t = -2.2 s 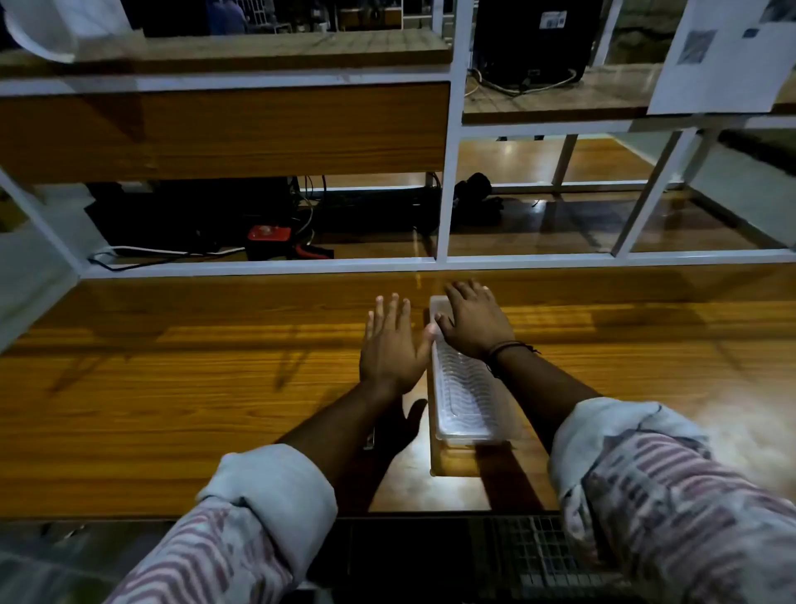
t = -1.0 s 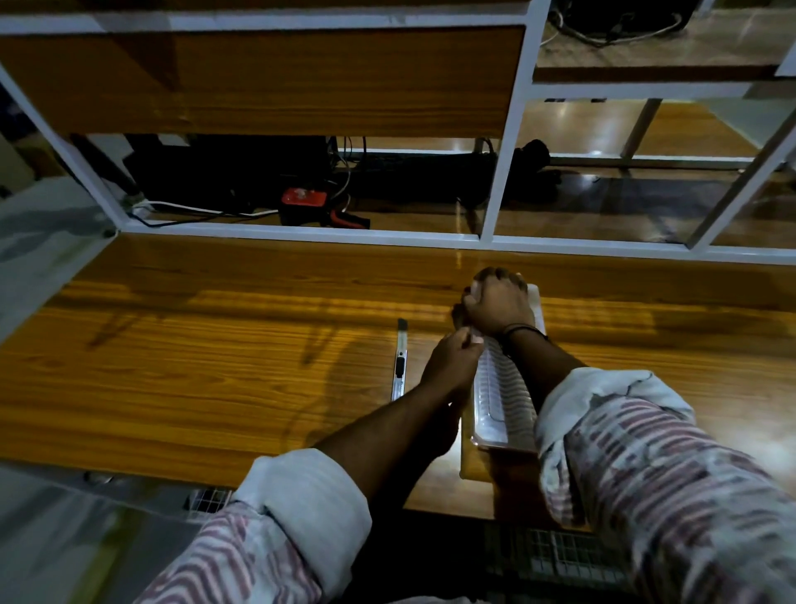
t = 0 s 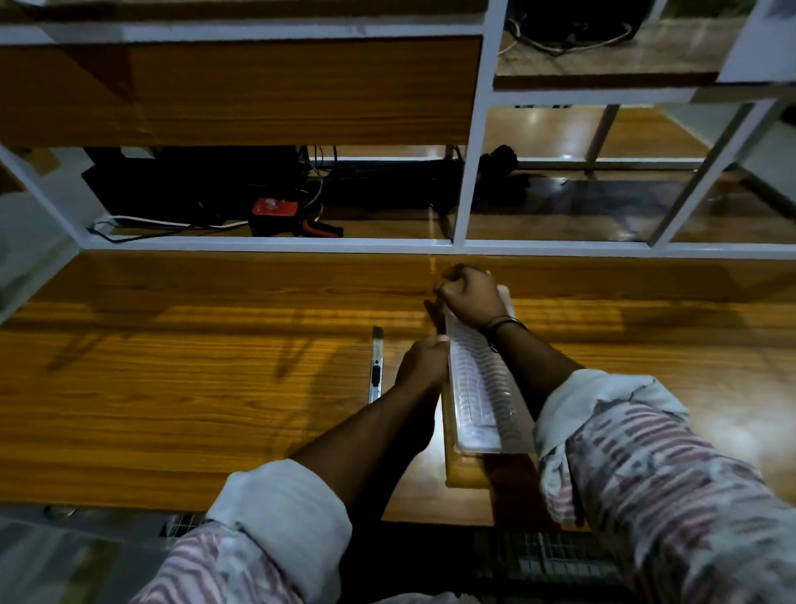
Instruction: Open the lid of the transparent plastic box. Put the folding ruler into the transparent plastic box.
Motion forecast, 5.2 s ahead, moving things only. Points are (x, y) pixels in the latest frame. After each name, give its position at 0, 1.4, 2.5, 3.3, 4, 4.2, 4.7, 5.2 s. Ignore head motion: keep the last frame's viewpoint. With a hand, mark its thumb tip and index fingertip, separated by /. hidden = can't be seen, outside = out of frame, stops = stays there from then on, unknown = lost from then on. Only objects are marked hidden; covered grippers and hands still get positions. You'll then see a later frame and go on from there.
transparent plastic lid: (484, 366) (490, 356) (484, 362) (439, 339) (515, 303) (577, 337) (559, 375) (564, 378)
left hand: (453, 338)/(467, 357) (445, 320)/(445, 315) (450, 316)/(445, 317) (461, 286)/(451, 293) (436, 296)/(445, 315) (414, 347)/(410, 353) (395, 364)/(392, 360) (344, 381)/(353, 377)
right hand: (440, 285)/(445, 282) (510, 269)/(507, 278) (491, 462)/(509, 355) (449, 413)/(456, 334) (546, 346)/(535, 333) (612, 378)/(601, 367) (595, 388)/(600, 383) (378, 376)/(387, 380)

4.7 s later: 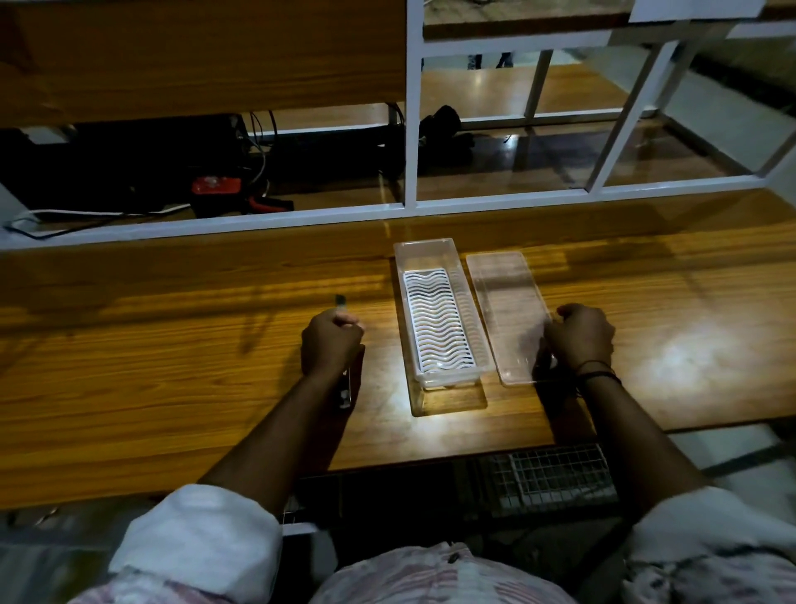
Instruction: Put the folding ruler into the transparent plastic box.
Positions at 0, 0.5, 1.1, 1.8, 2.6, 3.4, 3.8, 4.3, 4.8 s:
silver utility knife (folding ruler): (343, 380) (343, 380) (307, 354) (312, 346) (372, 308) (377, 295) (384, 297) (404, 299) (420, 294)
left hand: (359, 324)/(356, 321) (310, 347)/(319, 342) (323, 342)/(334, 348) (330, 322)/(339, 321) (371, 267)/(372, 260) (368, 253)/(373, 247) (372, 252)/(379, 247) (389, 255)/(395, 249) (415, 271)/(414, 267)
right hand: (545, 321)/(550, 316) (343, 335)/(352, 338) (336, 338)/(351, 341) (330, 334)/(340, 332) (383, 293)/(379, 287) (391, 312)/(388, 306) (395, 324)/(391, 314) (413, 314)/(412, 313) (428, 308)/(422, 302)

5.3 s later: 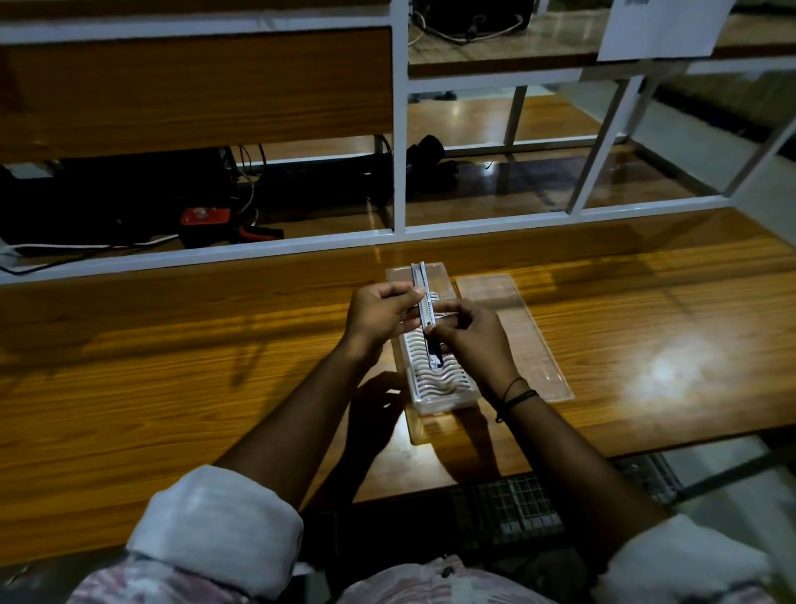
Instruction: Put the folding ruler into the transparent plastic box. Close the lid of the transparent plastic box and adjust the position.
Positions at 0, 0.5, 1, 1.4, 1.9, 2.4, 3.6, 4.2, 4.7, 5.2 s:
transparent plastic lid: (514, 336) (514, 336) (514, 336) (514, 336) (514, 336) (514, 336) (530, 332) (505, 296) (447, 317) (435, 328)
silver utility knife (folding ruler): (427, 314) (428, 301) (435, 306) (427, 323) (425, 331) (430, 341) stops
left hand: (419, 293)/(421, 290) (420, 281)/(423, 279) (399, 290)/(405, 286) (399, 311)/(395, 296) (400, 323)/(396, 293) (403, 310)/(403, 286) (510, 327)/(513, 328) (488, 239)/(497, 267) (409, 290)/(411, 295) (393, 307)/(396, 306)
right hand: (432, 330)/(434, 310) (423, 317)/(438, 303) (436, 318)/(442, 301) (429, 334)/(433, 332) (432, 339)/(431, 337) (461, 313)/(459, 310) (555, 326)/(552, 332) (507, 285)/(509, 278) (461, 304)/(464, 282) (443, 310)/(450, 292)

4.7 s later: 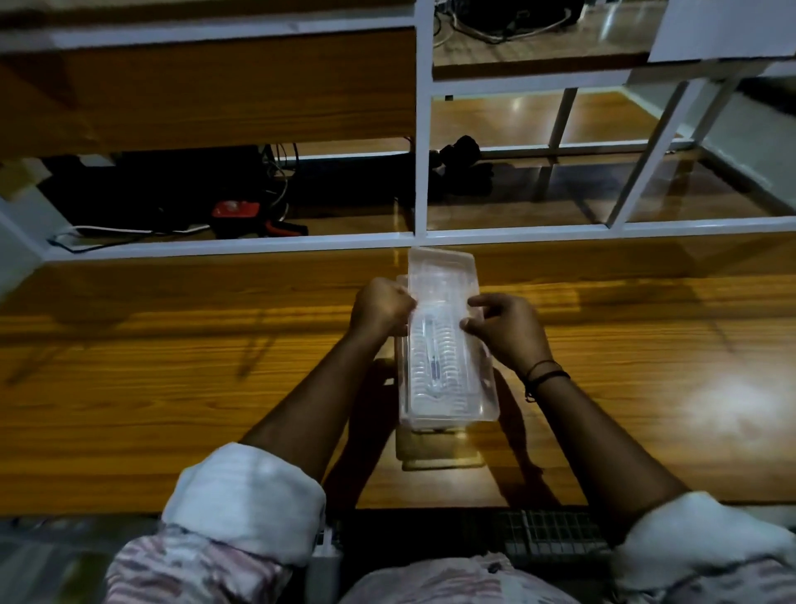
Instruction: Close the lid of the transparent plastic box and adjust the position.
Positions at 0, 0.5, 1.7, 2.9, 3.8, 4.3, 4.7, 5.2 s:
transparent plastic lid: (449, 333) (433, 343) (436, 345) (435, 346) (439, 347) (439, 355) (435, 350) (434, 344)
left hand: (413, 301)/(415, 306) (396, 316)/(398, 315) (411, 406)/(407, 416) (402, 276)/(405, 284) (403, 269)/(401, 280) (404, 274)/(400, 291) (400, 330)/(404, 340) (401, 325)/(407, 330)
right hand: (464, 320)/(471, 297) (445, 325)/(457, 306) (465, 406)/(479, 401) (461, 270)/(463, 280) (442, 262)/(450, 278) (445, 272)/(453, 289) (459, 327)/(458, 333) (461, 320)/(459, 330)

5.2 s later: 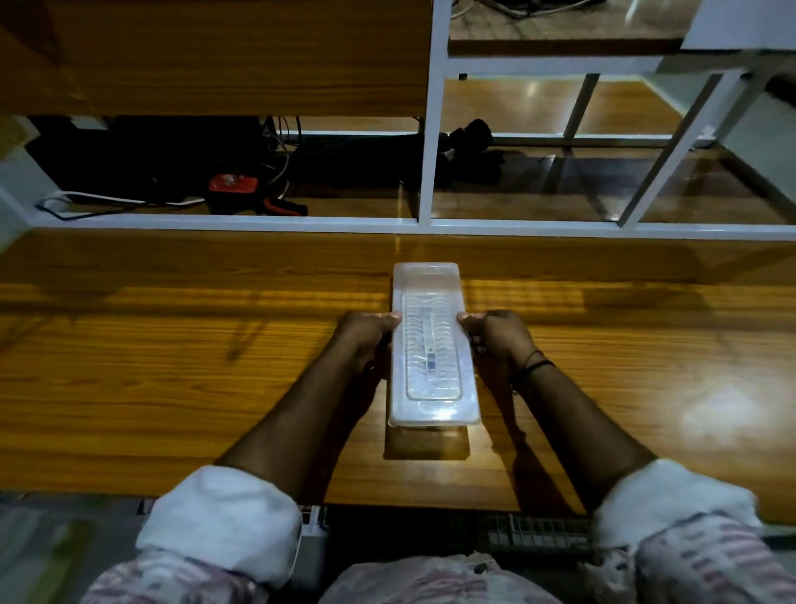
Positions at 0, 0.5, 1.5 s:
left hand: (399, 317)/(404, 323) (401, 313)/(404, 325) (406, 346)/(402, 360)
right hand: (461, 317)/(458, 326) (460, 311)/(462, 324) (465, 336)/(467, 354)

